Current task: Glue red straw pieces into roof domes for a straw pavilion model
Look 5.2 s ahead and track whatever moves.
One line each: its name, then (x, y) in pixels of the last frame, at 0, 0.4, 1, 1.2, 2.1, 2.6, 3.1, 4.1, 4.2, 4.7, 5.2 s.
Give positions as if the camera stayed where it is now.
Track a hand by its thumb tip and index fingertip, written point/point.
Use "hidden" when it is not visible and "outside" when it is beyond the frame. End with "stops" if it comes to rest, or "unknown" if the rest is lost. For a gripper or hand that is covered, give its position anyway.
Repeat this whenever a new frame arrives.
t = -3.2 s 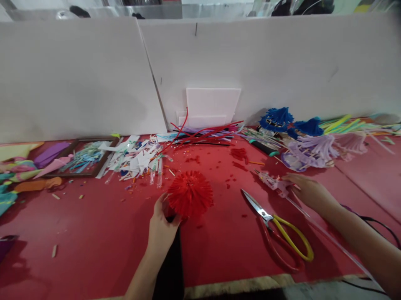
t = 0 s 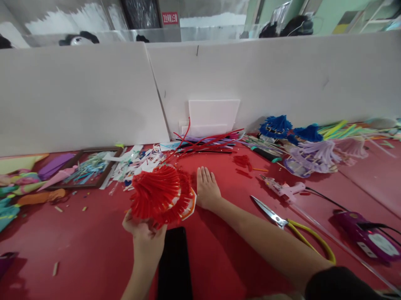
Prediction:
red straw pavilion model: hidden (168, 201) (199, 189) (201, 195) (202, 197) (204, 195) (205, 195) (207, 197) (207, 199) (207, 202) (210, 203)
right hand: (189, 189)/(198, 170) (174, 168)/(176, 162) (219, 184)/(214, 180) (220, 186)/(215, 185) (215, 197)/(212, 189) (215, 214)/(212, 214) (214, 212)/(211, 216) (214, 209)/(211, 210) (214, 210)/(211, 210) (213, 216)/(213, 210) (216, 211)/(213, 215)

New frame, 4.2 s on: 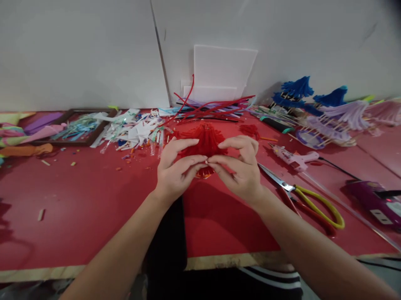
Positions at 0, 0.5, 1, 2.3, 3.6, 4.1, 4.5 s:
right hand: (212, 161)/(208, 162) (210, 167)/(210, 160) (214, 164)/(210, 167) (216, 164)/(214, 163) (218, 167)/(215, 161) (217, 164)/(213, 164) (216, 164)/(212, 163)

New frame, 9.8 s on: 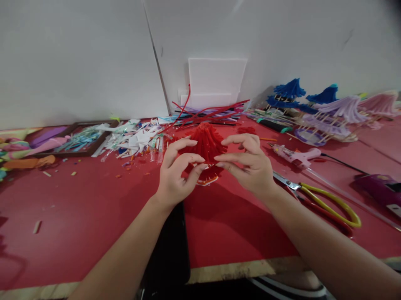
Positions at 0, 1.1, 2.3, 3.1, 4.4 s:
left hand: (204, 163)/(204, 161) (203, 169)/(208, 162) (203, 163)/(207, 162) (204, 162)/(207, 162) (207, 164)/(175, 137)

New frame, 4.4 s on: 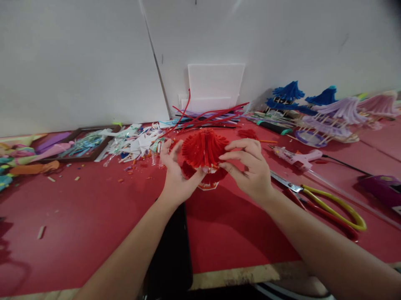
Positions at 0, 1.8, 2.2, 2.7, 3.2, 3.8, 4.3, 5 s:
red straw pavilion model: (206, 157) hidden (210, 159) (223, 171) (217, 167) (222, 167) stops
right hand: (221, 161)/(220, 159) (239, 153)/(239, 137) (234, 161)/(238, 148) (237, 164)/(234, 165) (236, 162)/(231, 156) (238, 167)/(230, 161) (232, 168)/(226, 160) (232, 170)/(220, 161)

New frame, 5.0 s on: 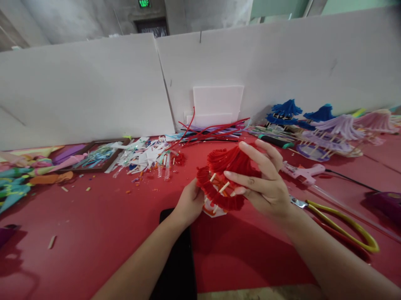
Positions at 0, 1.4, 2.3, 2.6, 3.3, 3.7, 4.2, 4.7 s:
red straw pavilion model: (227, 178) (224, 178) (213, 182) (214, 182) (213, 182) (212, 179) stops
left hand: (221, 189)/(220, 181) (174, 165)/(174, 156) (208, 191)/(208, 185) (209, 192)/(211, 191) (212, 193)/(213, 191) (210, 192)/(210, 186) (210, 189)/(210, 188) (211, 190)/(214, 185)
right hand: (235, 184)/(224, 176) (232, 178)/(231, 170) (224, 189)/(221, 191) (221, 192)/(220, 191) (222, 189)/(221, 190) (223, 188)/(224, 188) (225, 186)/(219, 188) (224, 185)/(224, 187)

